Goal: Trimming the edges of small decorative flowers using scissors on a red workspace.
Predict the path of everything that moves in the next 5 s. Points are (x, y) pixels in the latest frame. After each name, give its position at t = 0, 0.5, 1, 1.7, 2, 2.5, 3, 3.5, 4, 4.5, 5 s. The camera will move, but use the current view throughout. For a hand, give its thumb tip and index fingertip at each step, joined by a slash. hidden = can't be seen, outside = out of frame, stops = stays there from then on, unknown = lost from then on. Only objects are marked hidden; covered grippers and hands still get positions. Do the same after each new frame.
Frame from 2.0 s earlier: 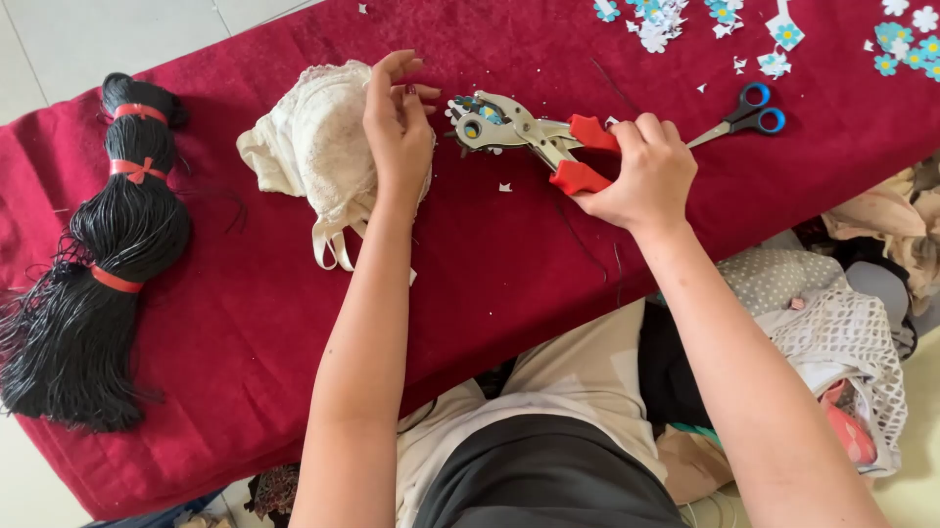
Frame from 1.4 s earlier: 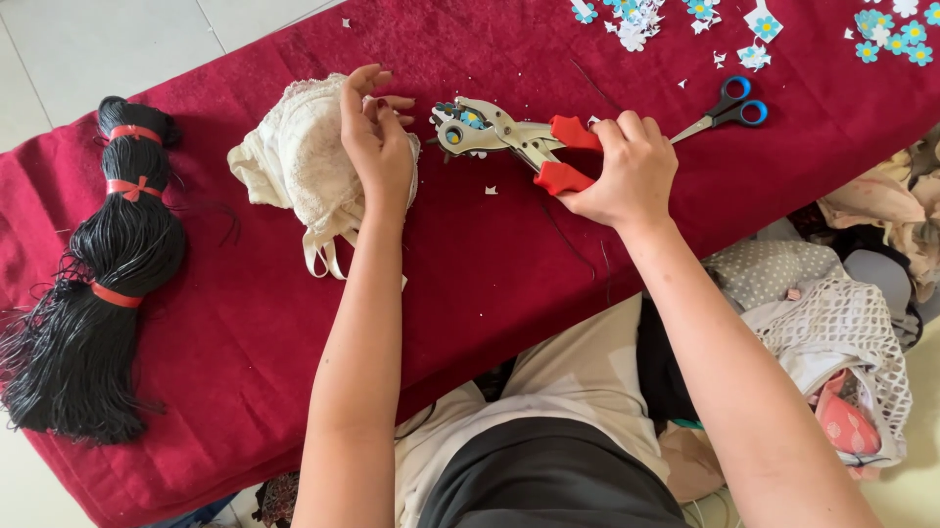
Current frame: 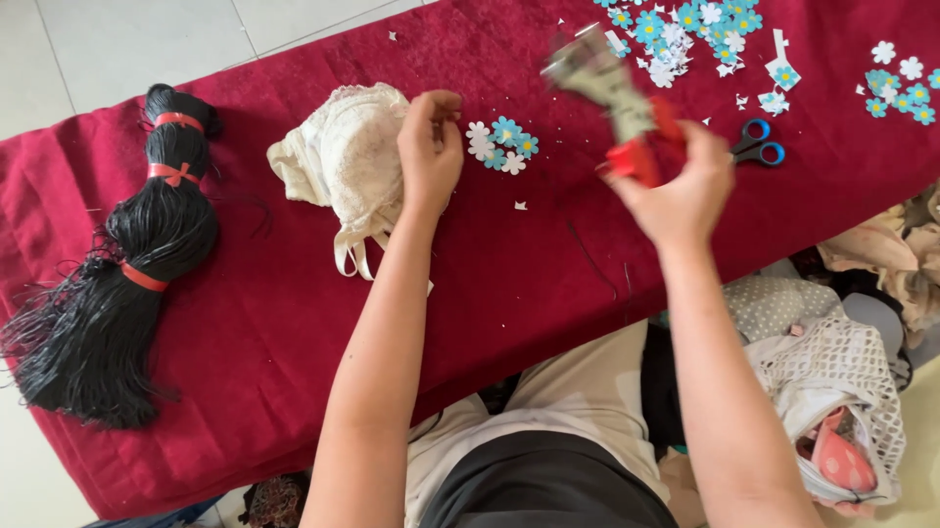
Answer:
red-handled hole punch pliers: (623, 106) (863, 72) (861, 80) (849, 84) stops
blue and black scissors: (737, 150) (737, 150) (737, 150) (737, 150) (719, 149) (728, 149) (694, 160) (554, 164) (541, 170) stops
small blue flower cutout: hidden hidden hidden hidden hidden hidden (481, 134) (487, 131) (490, 129) (503, 132) (507, 140)
left hand: (447, 126)/(461, 105) (454, 164)/(493, 124) (455, 151)/(482, 119) (472, 154)/(493, 126) (478, 160)/(498, 133) (484, 140)/(500, 136) (466, 128)/(484, 114) (482, 132)/(490, 117) (495, 137)/(497, 105) (509, 142)/(508, 119) (513, 144)/(517, 130)
right hand: (609, 170)/(671, 127) (812, 114)/(887, 111) (811, 102)/(872, 120) (772, 180)/(756, 136) (736, 185)/(748, 158) (719, 189)/(739, 183) (696, 207)/(701, 174) (581, 196)/(526, 190) (590, 179)/(522, 208) stops

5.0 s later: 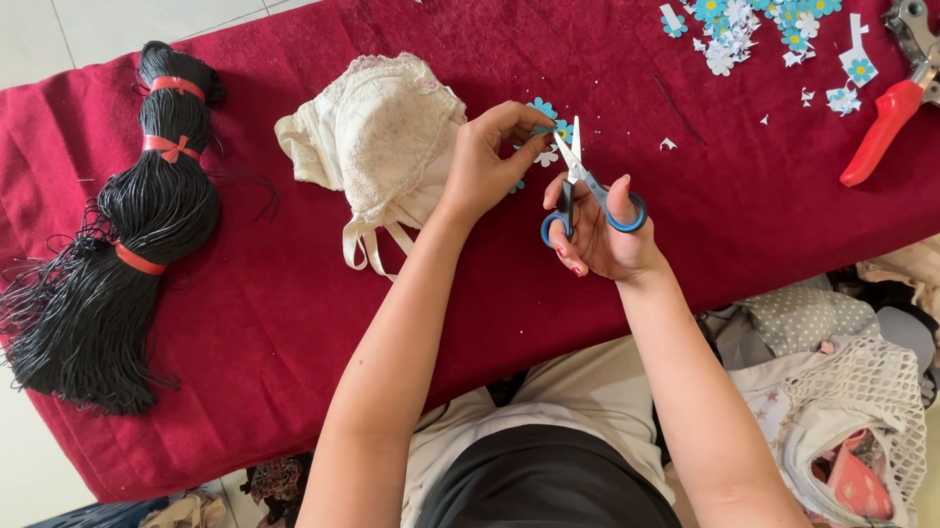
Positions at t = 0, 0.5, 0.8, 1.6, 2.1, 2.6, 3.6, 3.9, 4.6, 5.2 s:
blue and black scissors: (574, 172) (576, 172) (577, 174) (579, 174) (583, 170) (639, 146) (633, 147) (619, 151) (578, 173) (579, 171)
small blue flower cutout: (540, 131) (544, 132) (543, 135) (545, 137) (534, 120) (522, 117) (507, 132) stops
small blue flower cutout: (531, 146) (531, 146) (531, 146) (531, 146) (531, 146) (531, 146) (531, 146) (531, 132) (542, 122) (549, 128)
left hand: (546, 135)/(553, 120) (544, 136)/(553, 126) (546, 139)/(553, 128) (546, 143)/(556, 131) (538, 134)/(548, 104) (527, 123)/(527, 106) (530, 148)/(518, 129) (527, 135)/(524, 130) (536, 129)/(552, 118) (539, 127)/(552, 122)
right hand: (631, 179)/(548, 205) (635, 181)/(550, 205) (640, 180)/(551, 205) (645, 180)/(554, 204) (638, 179)/(552, 205) (683, 160)/(599, 166) (671, 161)/(592, 167) (662, 166)/(578, 178) (631, 179)/(553, 210) (630, 176)/(552, 210)

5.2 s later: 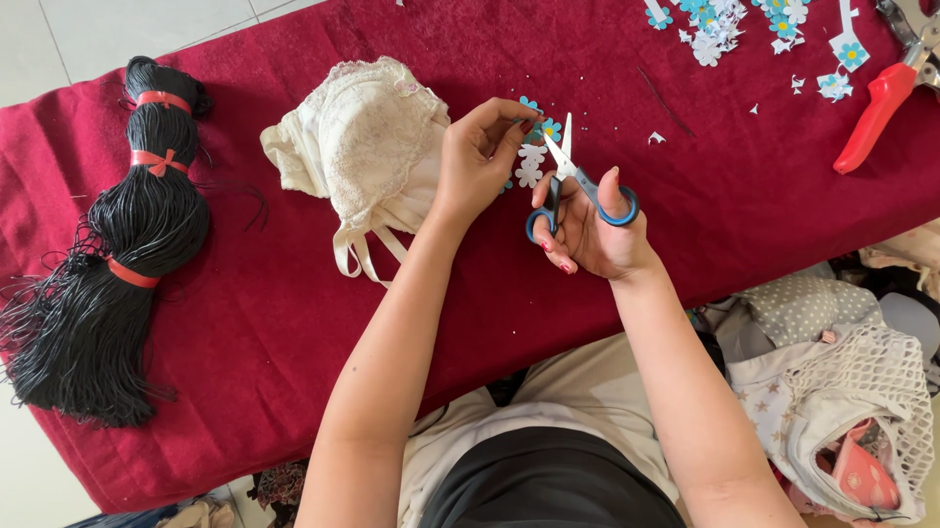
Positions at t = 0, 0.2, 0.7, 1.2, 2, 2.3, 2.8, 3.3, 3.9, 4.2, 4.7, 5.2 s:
small blue flower cutout: (532, 125) (528, 128) (529, 127) (528, 128) (527, 123) (511, 118) (478, 106) hidden hidden hidden hidden hidden
left hand: (523, 124)/(535, 118) (521, 127)/(535, 120) (522, 129)/(536, 121) (519, 129)/(534, 122) (526, 132)/(532, 87) (507, 130)/(521, 86) (474, 115)/(478, 71) (480, 118)/(498, 90) (519, 132)/(522, 113) (514, 116)/(525, 110) (513, 121)/(535, 105) (525, 128)/(540, 124)

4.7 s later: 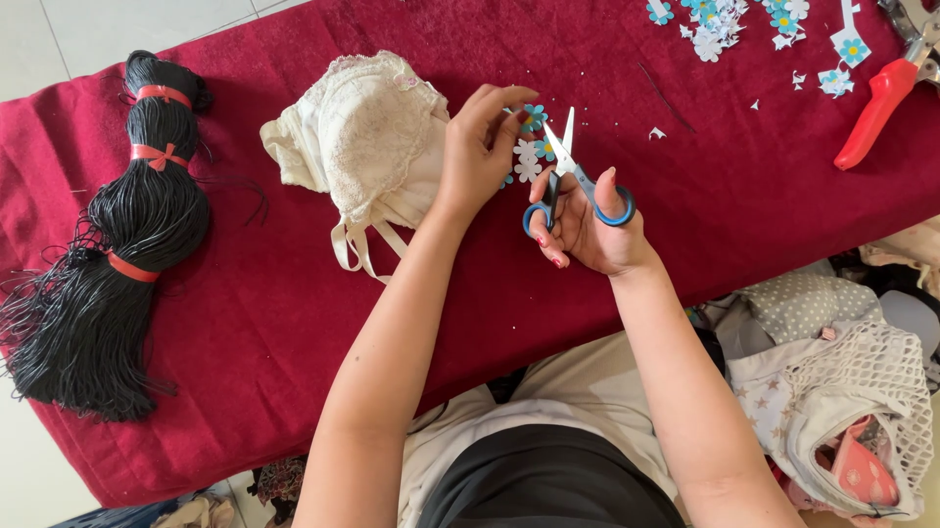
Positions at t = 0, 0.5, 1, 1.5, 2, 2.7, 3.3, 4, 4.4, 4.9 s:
small blue flower cutout: (524, 113) (538, 121) (541, 124) (543, 125) (531, 116) (536, 118) (535, 119) (532, 117) (525, 113) (524, 117)
left hand: (513, 115)/(535, 99) (525, 121)/(540, 118) (522, 123)/(541, 122) (523, 122)/(542, 122) (524, 121)/(541, 105) (528, 124)/(536, 86) (526, 126)/(541, 93) (526, 125)/(542, 103) (530, 119)/(524, 87) (526, 118)/(533, 115)
right hand: (611, 170)/(537, 199) (611, 169)/(537, 199) (613, 167)/(538, 198) (619, 168)/(539, 200) (615, 165)/(538, 198) (618, 166)/(539, 193) (618, 165)/(539, 195) (581, 184)/(529, 196) (590, 177)/(528, 199) (589, 176)/(528, 200)

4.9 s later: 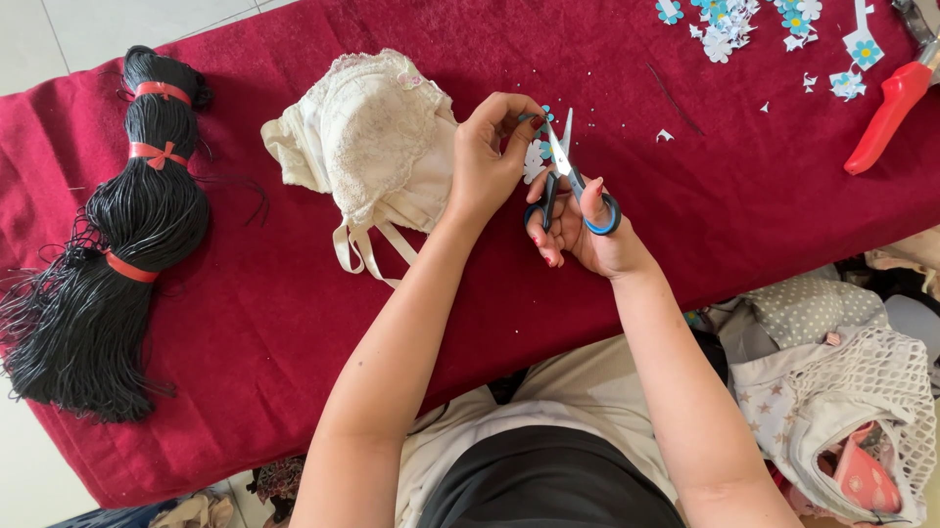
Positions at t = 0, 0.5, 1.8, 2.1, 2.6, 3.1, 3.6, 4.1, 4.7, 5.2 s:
blue and black scissors: (562, 164) (565, 168) (629, 146) (630, 147) (630, 147) (624, 146) (580, 165) (571, 170) (571, 171) (575, 164)
small blue flower cutout with white back: hidden hidden (499, 161) (501, 164) (521, 133) (511, 115) (523, 111) (535, 126) (535, 127) (527, 118)
left hand: (535, 118)/(542, 116) (533, 124)/(545, 123) (508, 161)/(490, 148) (506, 174)/(488, 158) (520, 140)/(522, 128) (522, 121)/(493, 55) (530, 115)/(537, 106) (540, 130)/(548, 124) (538, 130)/(551, 124) (531, 121)/(533, 112)
right hand: (599, 179)/(535, 202) (606, 184)/(538, 204) (631, 177)/(584, 165) (629, 178)/(586, 165) (638, 174)/(589, 157) (643, 171)/(581, 158) (631, 181)/(544, 196) (628, 182)/(539, 205) (626, 181)/(540, 204) (624, 180)/(546, 195)

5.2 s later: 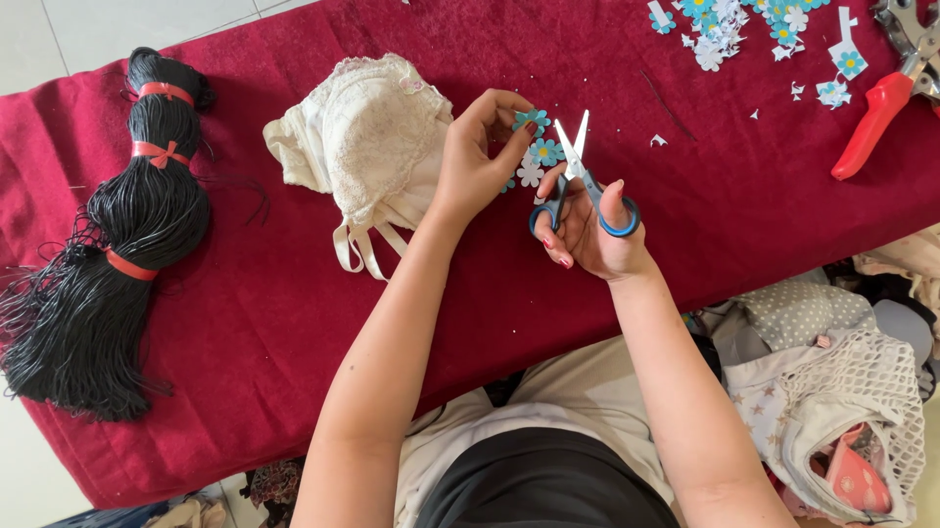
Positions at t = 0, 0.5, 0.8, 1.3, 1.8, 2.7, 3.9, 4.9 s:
blue and black scissors: (573, 167) (568, 189) (571, 185) (571, 186) (572, 186) (589, 175) (588, 166) (588, 166)
small blue flower cutout with white back: (526, 122) (540, 129) (546, 132) (545, 133) (545, 136) (535, 123) (542, 130) (544, 132)
left hand: (530, 126)/(532, 116) (543, 136)/(548, 122) (553, 138)/(556, 120) (551, 138)/(559, 122) (548, 140)/(560, 127) (539, 129)/(535, 107) (548, 135)/(550, 126) (551, 136)/(550, 134)
right hand: (621, 183)/(544, 197) (640, 176)/(560, 231) (648, 171)/(559, 224) (649, 169)/(561, 223) (652, 172)/(560, 224) (664, 171)/(584, 195) (664, 165)/(572, 208) (662, 165)/(571, 208)

